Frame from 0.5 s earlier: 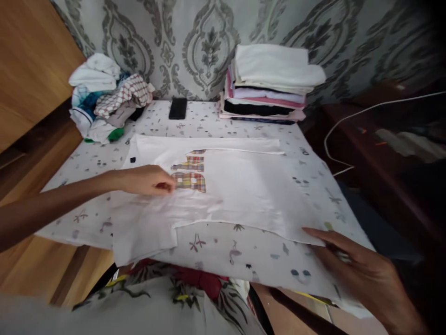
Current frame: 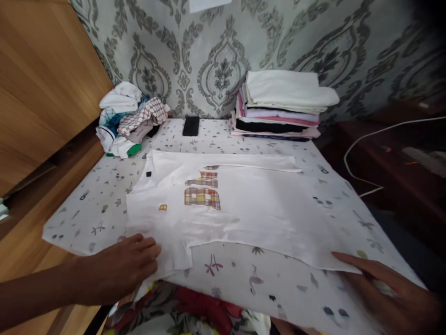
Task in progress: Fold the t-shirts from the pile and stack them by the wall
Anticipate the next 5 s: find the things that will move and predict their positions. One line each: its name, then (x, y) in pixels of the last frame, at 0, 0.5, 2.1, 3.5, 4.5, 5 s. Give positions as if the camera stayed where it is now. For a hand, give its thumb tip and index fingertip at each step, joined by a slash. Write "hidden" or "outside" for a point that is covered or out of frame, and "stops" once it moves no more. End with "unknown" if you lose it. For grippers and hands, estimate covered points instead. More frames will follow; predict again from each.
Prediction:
white t-shirt with plaid print: (229, 200) (230, 189) (226, 182) (209, 180) (218, 178) (218, 178)

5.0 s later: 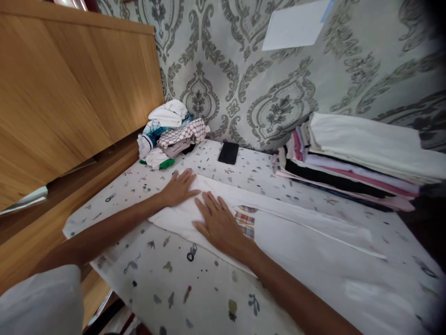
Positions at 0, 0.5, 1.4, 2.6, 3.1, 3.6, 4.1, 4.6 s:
white t-shirt with plaid print: (263, 234) (263, 234) (261, 237) (273, 241) (273, 241) (273, 241) (273, 241) (263, 230)
left hand: (199, 189)/(198, 175) (188, 209)/(192, 192) (161, 216)/(155, 212) (230, 231)/(241, 210) (372, 250)/(368, 243) (410, 286)/(392, 252) (253, 205)/(253, 185) (183, 169)/(181, 165)
right hand: (194, 220)/(196, 198) (193, 221)/(196, 199) (232, 263)/(228, 266) (320, 321)/(306, 279) (439, 318)/(404, 287) (437, 294)/(408, 265) (321, 237)/(323, 221) (244, 192)/(234, 187)

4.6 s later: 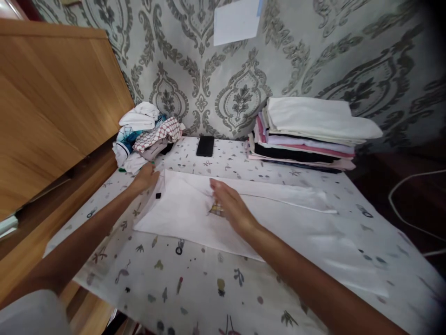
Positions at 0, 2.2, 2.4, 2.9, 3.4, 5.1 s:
white t-shirt with plaid print: (240, 212) (270, 226) (270, 226) (270, 226) (270, 226) (296, 225)
left hand: (162, 172)/(160, 168) (246, 210)/(242, 190) (249, 219)/(245, 198) (241, 284)/(249, 242) (229, 194)/(229, 185) (312, 244)/(314, 229)
right hand: (216, 183)/(210, 179) (285, 171)/(267, 163) (270, 171)/(259, 162) (222, 190)/(225, 179) (227, 191)/(233, 179) (331, 193)/(301, 200)

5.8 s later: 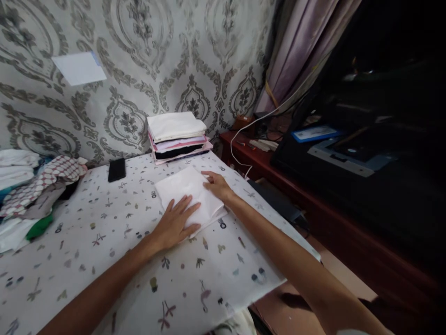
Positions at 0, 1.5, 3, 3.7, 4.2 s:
white t-shirt with plaid print: (190, 197) (193, 205) (152, 224) (174, 122) (175, 122)
left hand: (199, 225)/(199, 204) (182, 216)/(181, 199) (131, 228)/(128, 218) (156, 117)/(155, 119) (151, 144)/(148, 140)
right hand: (202, 184)/(198, 172) (189, 172)/(190, 165) (171, 199)/(172, 196) (191, 118)/(192, 112) (160, 124)/(161, 117)

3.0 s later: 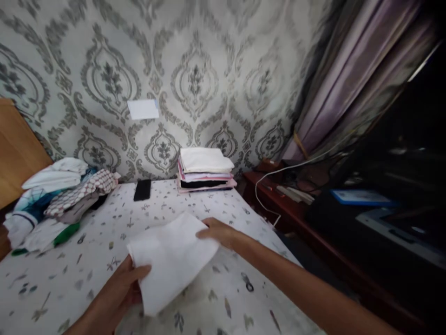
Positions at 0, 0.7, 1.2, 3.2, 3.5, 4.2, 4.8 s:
white t-shirt with plaid print: (171, 259) (205, 156) stops
mauve t-shirt with black logos: (78, 210) (78, 210) (78, 210) (180, 235) (181, 235) (171, 242) (162, 249)
white garment with red lattice pattern: (80, 192) (80, 192) (80, 192) hidden (49, 229) (41, 234) (41, 234)
left hand: (153, 259)/(148, 245) (191, 150)/(188, 151) (181, 173)/(180, 168) unknown
right hand: (195, 235)/(195, 232) (222, 156)/(223, 151) (193, 157)/(194, 151) (184, 230)/(183, 234) (193, 231)/(191, 232) (207, 208)/(208, 206) (183, 282)/(182, 276)

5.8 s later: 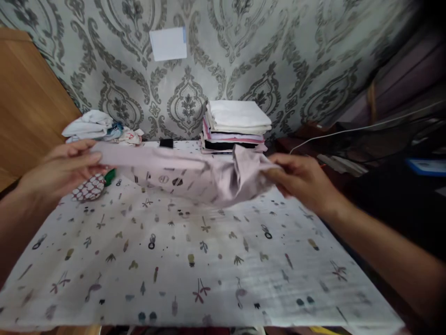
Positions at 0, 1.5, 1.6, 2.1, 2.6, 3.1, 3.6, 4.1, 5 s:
mauve t-shirt with black logos: (183, 175) (187, 210) (187, 210) (187, 210) (186, 210) (188, 205) (187, 213) stops
right hand: (256, 169)/(259, 173) (230, 209)/(222, 206) (212, 193)/(205, 186) (213, 176)/(211, 168) (216, 156)/(214, 155) (216, 145)/(214, 140) (227, 173)/(219, 170) (225, 184)/(219, 178) (227, 193)/(219, 192)

